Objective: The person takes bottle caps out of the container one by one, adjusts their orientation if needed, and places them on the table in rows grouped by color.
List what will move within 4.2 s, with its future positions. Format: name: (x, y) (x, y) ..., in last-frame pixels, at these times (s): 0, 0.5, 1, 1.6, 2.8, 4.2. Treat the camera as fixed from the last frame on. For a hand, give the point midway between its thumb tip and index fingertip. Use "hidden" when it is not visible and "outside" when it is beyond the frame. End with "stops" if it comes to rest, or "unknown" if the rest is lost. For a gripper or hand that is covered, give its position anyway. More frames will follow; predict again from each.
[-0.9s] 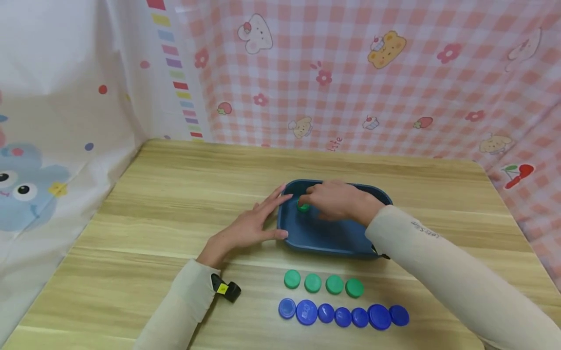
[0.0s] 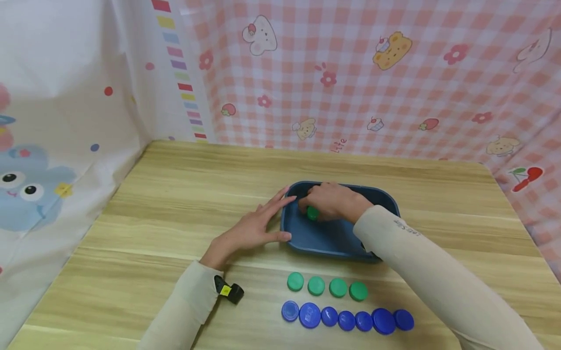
green bottle cap: (312, 213) (312, 214) (321, 213) (339, 213) (376, 247) (385, 292)
right hand: (307, 215) (307, 215) (314, 215) (332, 218) (366, 247) (375, 292)

